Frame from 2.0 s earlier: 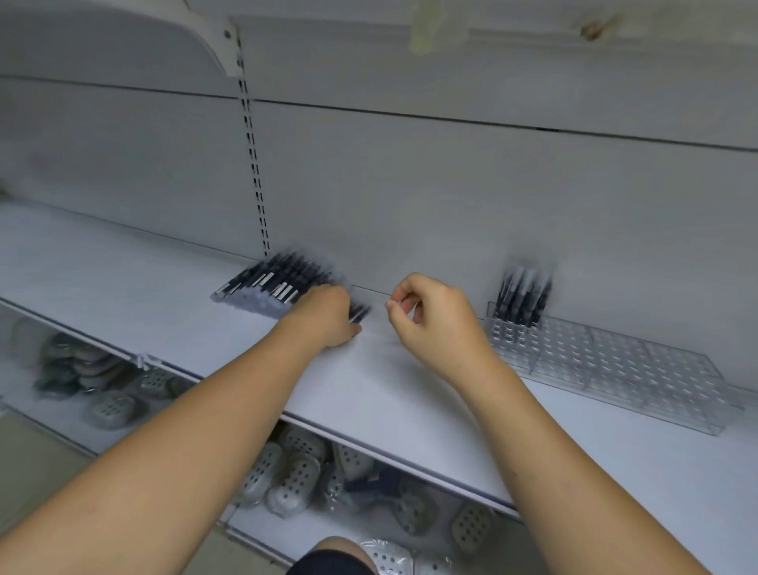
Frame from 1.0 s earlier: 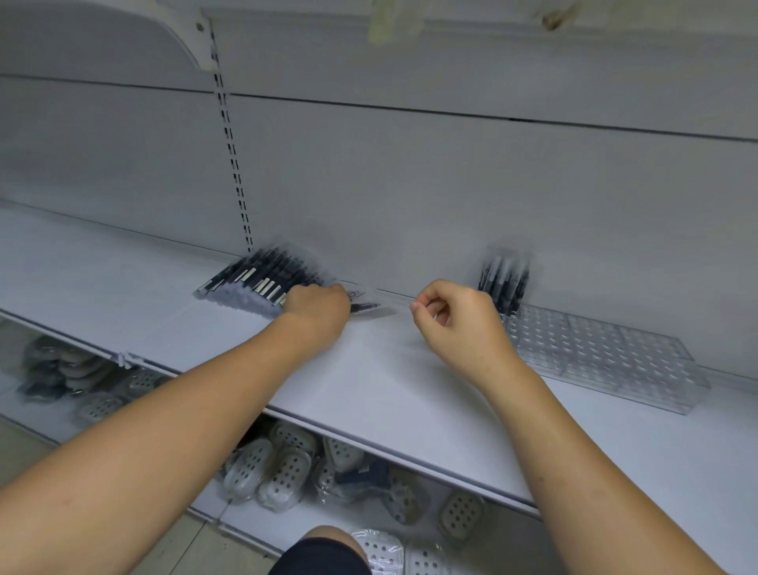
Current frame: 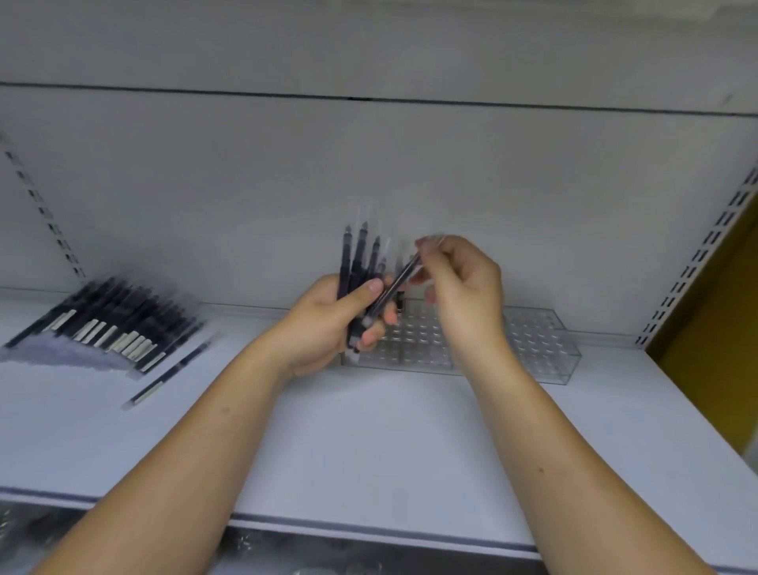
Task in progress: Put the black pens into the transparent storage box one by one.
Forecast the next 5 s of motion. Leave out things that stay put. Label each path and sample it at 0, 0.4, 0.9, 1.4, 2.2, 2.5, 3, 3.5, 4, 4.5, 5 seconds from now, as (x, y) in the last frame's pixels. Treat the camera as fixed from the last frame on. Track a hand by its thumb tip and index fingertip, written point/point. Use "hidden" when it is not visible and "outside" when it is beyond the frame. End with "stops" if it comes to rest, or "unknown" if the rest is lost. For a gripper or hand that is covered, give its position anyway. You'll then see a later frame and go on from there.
bunch of black pens: (355, 275) (331, 282) (336, 287) (339, 287) (346, 294) (343, 293) (338, 289) (340, 288) (342, 289) (341, 288) (349, 300)
black pen: (393, 288) (440, 257) (414, 270) (400, 284) hidden hidden hidden hidden hidden hidden hidden
black pen: hidden hidden hidden hidden (380, 293) (399, 285) (435, 263) (421, 268) (416, 274) (416, 279) hidden
left hand: (378, 283)/(395, 300) (354, 286)/(376, 290) (354, 294)/(377, 295) (351, 295)/(371, 302) (365, 310)/(384, 321) (363, 305)/(383, 317) (354, 301)/(377, 308) (356, 300)/(378, 308) (358, 302)/(381, 311) (359, 302)/(382, 312) (372, 316)/(394, 325)
right hand: (425, 245)/(416, 259) (458, 240)/(454, 235) (418, 261)/(416, 256) (399, 281)/(402, 276) (384, 291)/(386, 296) (416, 269)/(415, 278) (440, 258)/(440, 260) (421, 268)/(422, 271) (415, 273)/(413, 284) (429, 273)/(421, 280) (384, 294)/(382, 292)

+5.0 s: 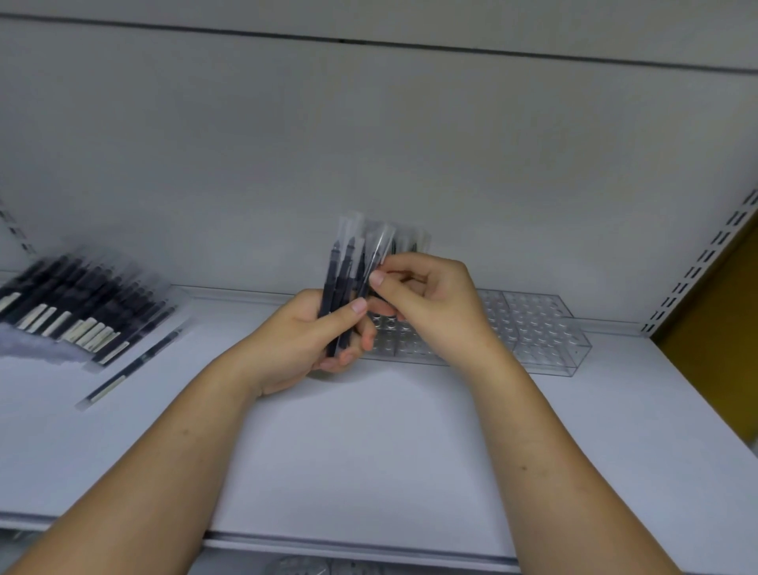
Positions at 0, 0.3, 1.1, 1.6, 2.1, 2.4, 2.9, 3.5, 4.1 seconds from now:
black pen: (372, 275) (389, 269) (424, 252) (411, 267) hidden hidden hidden hidden hidden
black pen: hidden hidden hidden hidden (369, 276) (368, 277) (458, 245) (421, 264) (413, 271)
left hand: (364, 304)/(389, 313) (364, 299)/(387, 312) (354, 290)/(379, 295) (352, 289)/(371, 303) (362, 301)/(387, 312) (364, 305)/(351, 337) (352, 288)/(377, 307) (337, 277)/(368, 288) (344, 284)/(371, 295)
right hand: (378, 279)/(376, 276) (398, 259)/(399, 265) (430, 247)/(430, 245) (416, 273)/(415, 274) (381, 280)/(378, 277) (368, 283)/(372, 282) (475, 235)/(475, 233) (427, 260)/(428, 255) (426, 268)/(424, 266)

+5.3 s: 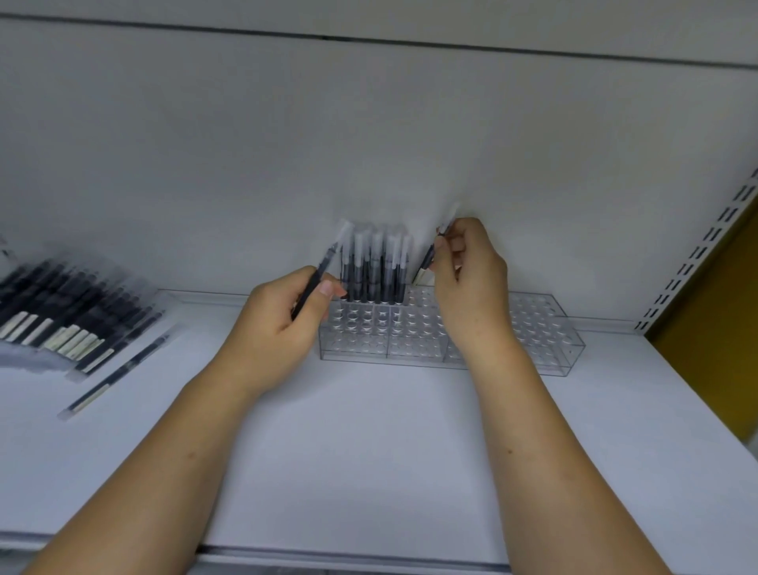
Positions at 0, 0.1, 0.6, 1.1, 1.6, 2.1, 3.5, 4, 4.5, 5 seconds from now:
black pen: (434, 247) (427, 251) (414, 265) hidden hidden hidden hidden hidden hidden hidden
black pen: (320, 272) (321, 272) (325, 273) (331, 277) (356, 283) (451, 249) (418, 266) (413, 264) hidden hidden
black pen: (118, 373) (118, 373) (118, 373) (118, 373) (118, 373) (118, 373) (118, 373) (118, 373) (124, 362) (129, 352)
left hand: (326, 281)/(343, 297) (327, 282)/(342, 296) (329, 285)/(344, 303) (334, 288)/(346, 302) (351, 301)/(351, 299) (355, 300)/(332, 235) (359, 303)/(334, 242) (351, 283)/(321, 231) (185, 308)/(146, 255) (145, 354)/(103, 311)
right hand: (442, 238)/(438, 238) (437, 241)/(432, 241) (416, 262)/(418, 269) (380, 278)/(374, 274) (358, 276)/(359, 274) (455, 232)/(451, 230) (416, 275)/(415, 272) (412, 256)/(418, 240) (234, 277)/(239, 254) (177, 325)/(168, 321)

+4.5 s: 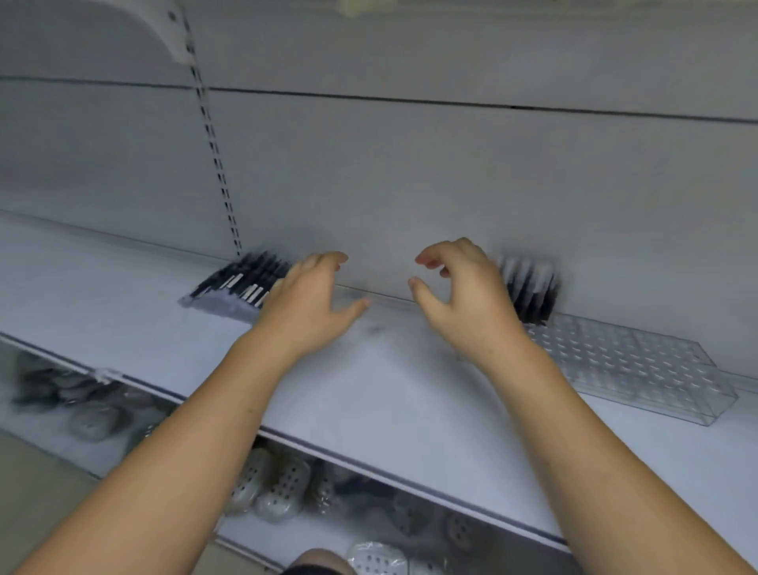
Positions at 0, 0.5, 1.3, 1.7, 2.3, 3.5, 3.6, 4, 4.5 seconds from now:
bunch of black pens: hidden (306, 309) (323, 310) (337, 313) (405, 286) (491, 289) (489, 292) (492, 285) (484, 275)
black pen: hidden hidden hidden hidden hidden (638, 268) (617, 275) (577, 288) (554, 296)
left hand: (367, 299)/(343, 256) (323, 329)/(298, 292) (317, 323)/(315, 316) (317, 325)/(314, 305) (418, 281)/(422, 291) (508, 295)/(522, 292) (505, 294)/(521, 288) (502, 295)/(517, 297) (492, 283)/(507, 289)
right hand: (414, 281)/(419, 264) (357, 311)/(353, 307) (367, 310)/(360, 309) (368, 307)/(362, 307) (456, 266)/(451, 273) (658, 252)/(656, 252) (633, 259)/(634, 257) (579, 274)/(584, 271) (545, 294)/(554, 296)

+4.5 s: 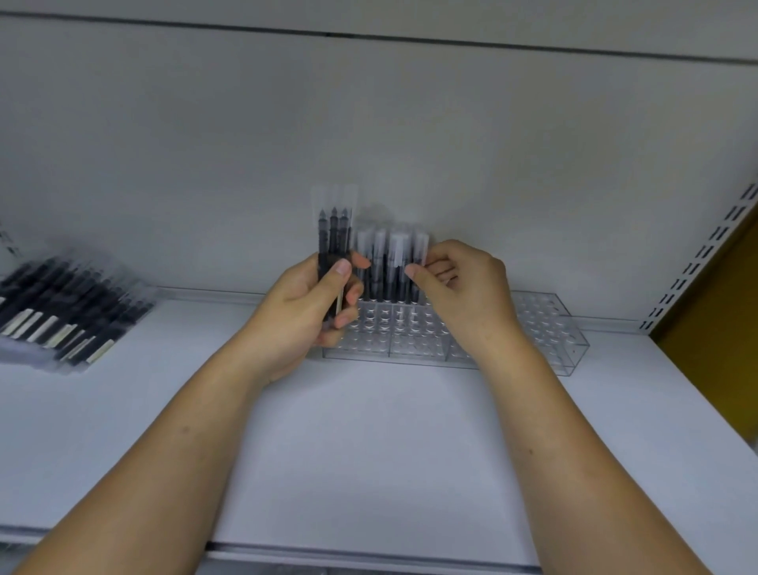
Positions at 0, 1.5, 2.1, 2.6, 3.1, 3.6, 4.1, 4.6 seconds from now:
bunch of black pens: (334, 255) (351, 258) (353, 255) (367, 256) (378, 260) (375, 269) stops
black pen: hidden (489, 231) (447, 249) (439, 259) hidden hidden hidden hidden
black pen: hidden hidden hidden hidden hidden (450, 248) (462, 249) (438, 262)
left hand: (345, 263)/(364, 267) (355, 276)/(378, 278) (351, 274)/(373, 274) (367, 278)/(387, 278) (378, 283)/(398, 289) (383, 292)/(401, 300) (374, 286)/(397, 292) (377, 287)/(400, 293)
right hand: (409, 267)/(419, 268) (501, 219)/(499, 222) (454, 237)/(453, 237) (432, 268)/(432, 271) (426, 254)/(418, 257) (463, 226)/(454, 236) (467, 236)/(465, 240) (435, 261)/(441, 272)

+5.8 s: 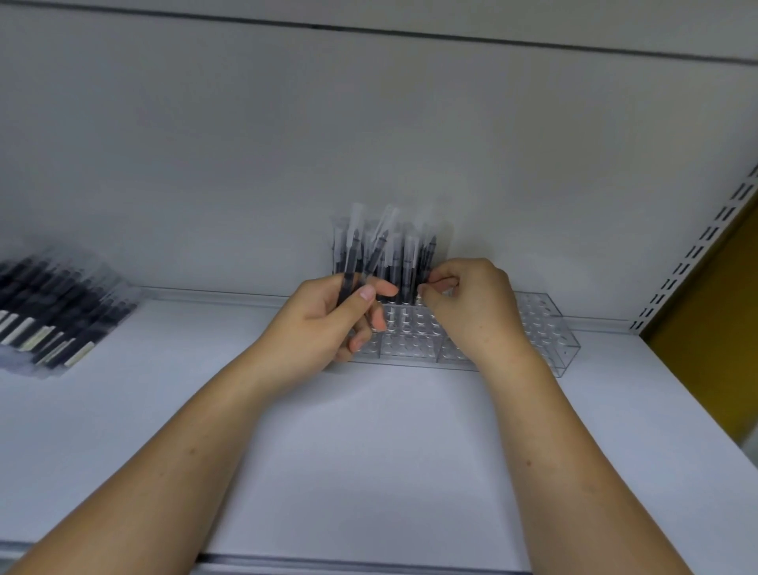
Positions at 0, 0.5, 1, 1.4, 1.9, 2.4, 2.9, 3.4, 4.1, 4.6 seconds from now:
black pen: hidden hidden (386, 263) (408, 249) (448, 249) (426, 261) (422, 270) hidden hidden hidden
black pen: hidden hidden hidden (371, 272) (368, 257) (358, 250) (362, 251) (387, 260) (473, 240) (447, 259)
left hand: (365, 290)/(387, 296) (364, 290)/(386, 296) (374, 292)/(388, 307) (368, 283)/(391, 298) (346, 276)/(370, 277) (338, 269)/(362, 270) (348, 272)/(364, 269) (363, 288)/(376, 272) (385, 319)/(384, 282) (385, 317)/(384, 280)
right hand: (424, 284)/(424, 280) (435, 257)/(430, 267) (387, 271)/(388, 271) (412, 252)/(412, 256) (456, 238)/(456, 236) (429, 265)/(431, 267) (442, 260)/(441, 257) (388, 270)/(388, 267) (477, 237)/(484, 234) (452, 254)/(452, 254)

